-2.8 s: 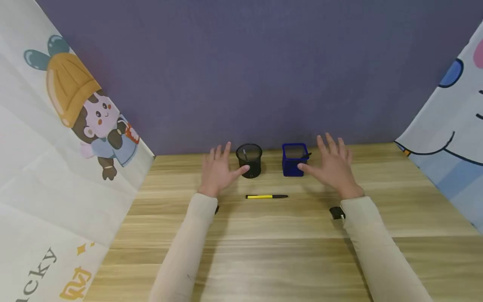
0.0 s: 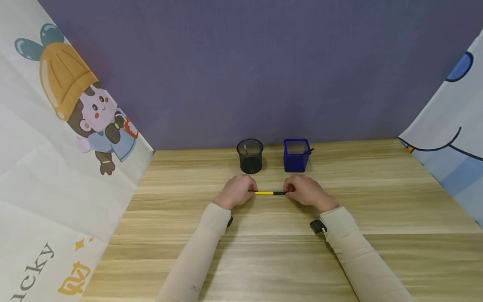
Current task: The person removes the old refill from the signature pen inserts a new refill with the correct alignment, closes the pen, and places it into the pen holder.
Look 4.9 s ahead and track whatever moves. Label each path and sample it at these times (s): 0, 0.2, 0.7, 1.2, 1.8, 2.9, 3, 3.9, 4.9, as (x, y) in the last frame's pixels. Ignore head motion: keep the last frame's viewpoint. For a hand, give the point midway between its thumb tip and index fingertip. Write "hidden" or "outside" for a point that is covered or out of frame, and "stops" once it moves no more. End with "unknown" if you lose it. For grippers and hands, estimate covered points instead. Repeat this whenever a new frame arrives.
yellow and black pen: (269, 193) (269, 193) (269, 191) (268, 187) (268, 183) stops
left hand: (258, 195) (258, 195) (258, 193) (258, 190) (257, 188) (259, 186) stops
right hand: (289, 196) (289, 196) (289, 192) (286, 188) (286, 184) (288, 184) stops

